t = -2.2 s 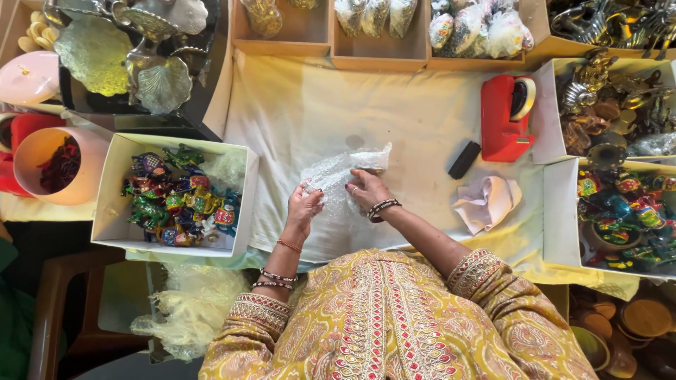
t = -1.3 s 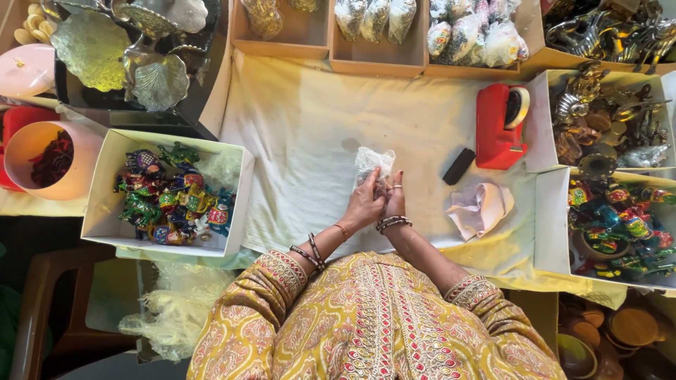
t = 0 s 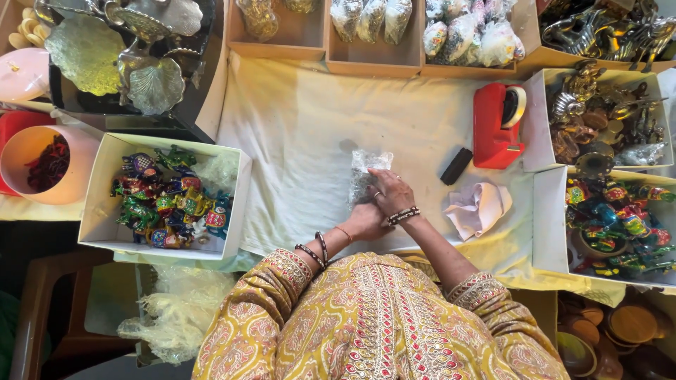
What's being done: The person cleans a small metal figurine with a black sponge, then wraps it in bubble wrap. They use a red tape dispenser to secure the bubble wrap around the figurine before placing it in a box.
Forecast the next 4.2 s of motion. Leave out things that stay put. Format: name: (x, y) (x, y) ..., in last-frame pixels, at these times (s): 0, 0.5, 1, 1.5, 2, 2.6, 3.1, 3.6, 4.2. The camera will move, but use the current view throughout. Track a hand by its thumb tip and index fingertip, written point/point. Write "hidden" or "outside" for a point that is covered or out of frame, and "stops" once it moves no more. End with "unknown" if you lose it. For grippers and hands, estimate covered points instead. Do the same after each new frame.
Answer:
bubble-wrapped metal figurine: (369, 174) (370, 186) (369, 186) (366, 180) (378, 172) (371, 170) (360, 175) (351, 185) (354, 186)
left hand: (390, 225)/(385, 217) (353, 224)/(355, 220) (349, 200)/(348, 180) (373, 244)/(375, 208) (375, 202)/(371, 166) (369, 200)/(350, 162) (352, 201)/(346, 188) (350, 204)/(344, 190) (354, 202)/(354, 186)
right hand: (372, 188)/(370, 168) (387, 186)/(384, 172) (379, 183)/(384, 175) (381, 184)/(382, 171) (380, 185)/(379, 176) (380, 188)/(373, 179) (357, 199)/(360, 187) (361, 187)/(358, 183) (364, 189)/(359, 180)

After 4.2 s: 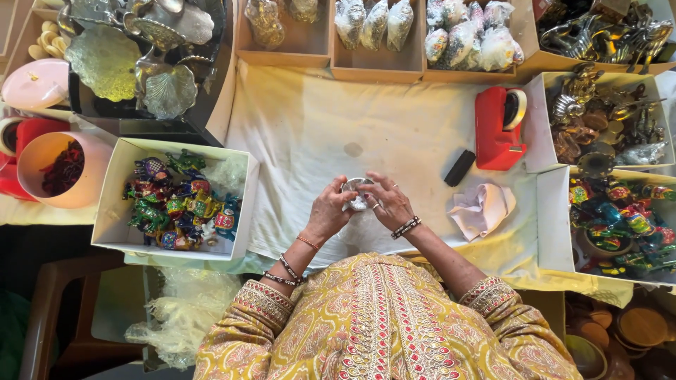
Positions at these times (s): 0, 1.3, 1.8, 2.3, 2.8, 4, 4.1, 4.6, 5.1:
bubble-wrapped metal figurine: (357, 194) (359, 202) (359, 208) (358, 210) (357, 211) (355, 212) (355, 213) (351, 219) (342, 220)
left hand: (358, 209)/(358, 194) (340, 212)/(343, 205) (335, 206)/(347, 204) (344, 210)/(333, 185) (350, 203)/(351, 197) (357, 217)/(351, 210) (352, 213)/(346, 213) (342, 224)/(342, 206) (347, 237)/(348, 235)
right hand: (367, 197)/(362, 188) (366, 215)/(366, 191) (367, 217)/(364, 196) (366, 218)/(359, 202) (359, 221)/(352, 203) (355, 229)/(351, 212) (355, 232)/(351, 213) (350, 237)/(346, 199) (356, 233)/(349, 228)

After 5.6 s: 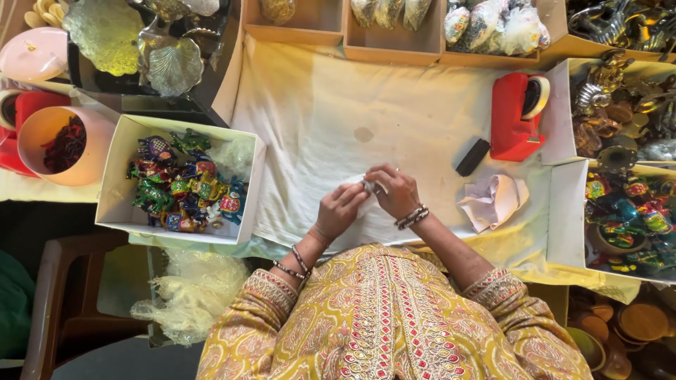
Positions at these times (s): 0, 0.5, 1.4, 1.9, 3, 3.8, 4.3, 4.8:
bubble-wrapped metal figurine: (367, 191) (362, 180) (361, 179) (372, 171) (379, 169) (366, 181) (366, 177) (381, 182)
left hand: (359, 199)/(367, 193) (358, 182)/(362, 172) (361, 188)/(360, 169) (372, 172)/(365, 156) (376, 171)/(376, 154) (338, 192)/(338, 184) (350, 181)/(334, 169) (366, 201)/(364, 180)
right hand: (375, 183)/(369, 178) (376, 180)/(367, 176) (368, 183)/(370, 168) (379, 169)/(382, 169) (390, 182)/(382, 171) (393, 180)/(391, 170) (384, 169)/(396, 148) (407, 177)/(406, 177)

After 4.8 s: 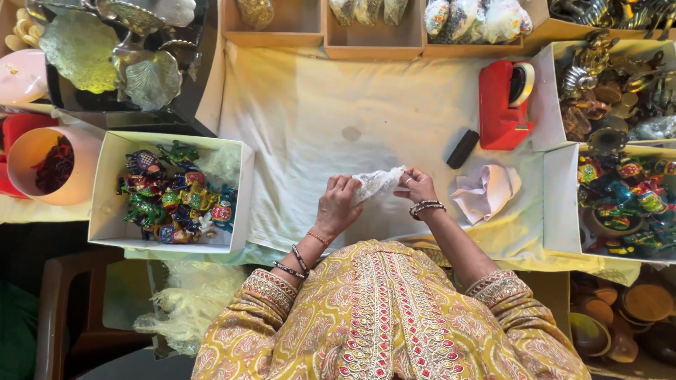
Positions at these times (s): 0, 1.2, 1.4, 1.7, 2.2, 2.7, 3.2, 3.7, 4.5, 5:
bubble-wrapped metal figurine: (375, 183) (365, 191) (367, 196) (367, 199) (359, 179) (369, 178) (380, 179) (381, 190) (386, 187) (390, 191)
left hand: (360, 204)/(356, 183) (359, 194)/(354, 172) (361, 199)/(357, 175) (364, 201)/(363, 191) (346, 189)/(350, 195) (365, 185)/(361, 184) (361, 181)/(368, 153) (362, 192)/(367, 179) (381, 200)/(382, 180) (384, 195)/(386, 190)
right hand: (402, 175)/(401, 175) (384, 187)/(386, 187) (385, 193)/(386, 191) (384, 197)/(385, 196) (366, 204)/(366, 196) (366, 205)/(382, 173) (389, 202)/(386, 166) (388, 210)/(384, 169) (386, 201)/(388, 189) (486, 148)/(484, 146)

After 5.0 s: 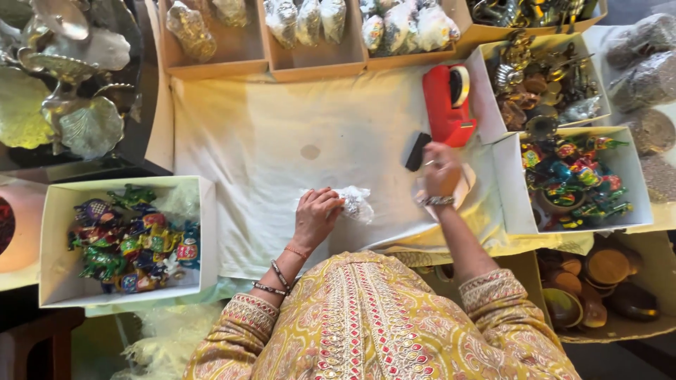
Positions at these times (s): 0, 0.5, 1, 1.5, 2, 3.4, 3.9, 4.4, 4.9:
bubble-wrapped metal figurine: (346, 203) (347, 201) (350, 200) (353, 202) (352, 201) (340, 201) (341, 203) (326, 209) (327, 212)
left hand: (341, 208)/(342, 202) (341, 207)/(342, 202) (343, 207)/(343, 201) (345, 208)/(346, 201) (343, 208)/(344, 201) (339, 211)/(337, 197) (332, 216)/(337, 196) (316, 226)/(315, 209) (311, 207)/(317, 211)
right hand: (429, 148)/(427, 147) (463, 116)/(466, 119) (471, 115)/(471, 117) (474, 127)/(475, 130) (479, 139)/(481, 134) (341, 208)/(351, 207) (354, 215)/(357, 203) (343, 204)/(342, 186) (343, 212)/(343, 194)

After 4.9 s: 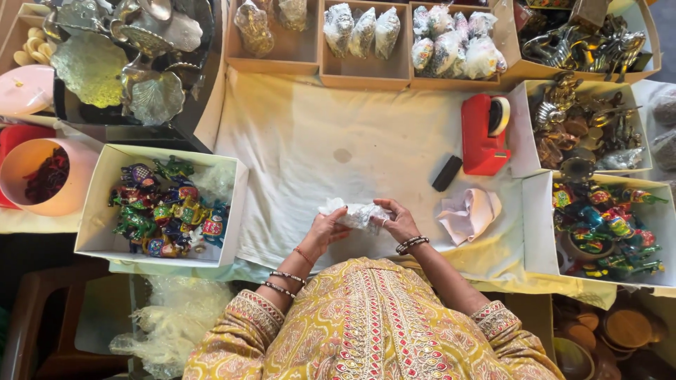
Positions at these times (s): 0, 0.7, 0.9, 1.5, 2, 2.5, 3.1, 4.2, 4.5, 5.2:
bubble-wrapped metal figurine: (357, 214) (367, 206) (366, 206) (362, 205) (361, 206) (360, 204) (366, 192) stops
left hand: (344, 207)/(347, 212) (363, 217)/(359, 195) (359, 219)/(361, 200) (362, 226)/(369, 221) (368, 228)/(368, 219) (360, 214)/(354, 196) (364, 193)/(363, 190) (365, 204)/(362, 197) (364, 205)/(358, 180) (364, 206)/(362, 201)
right hand: (373, 217)/(375, 200) (376, 222)/(384, 191) (373, 218)/(375, 188) (379, 218)/(379, 216) (377, 224)/(375, 215) (364, 213)/(362, 193) (370, 193)/(373, 196) (373, 196)/(372, 193) (375, 207)/(370, 202) (375, 208)/(374, 204)

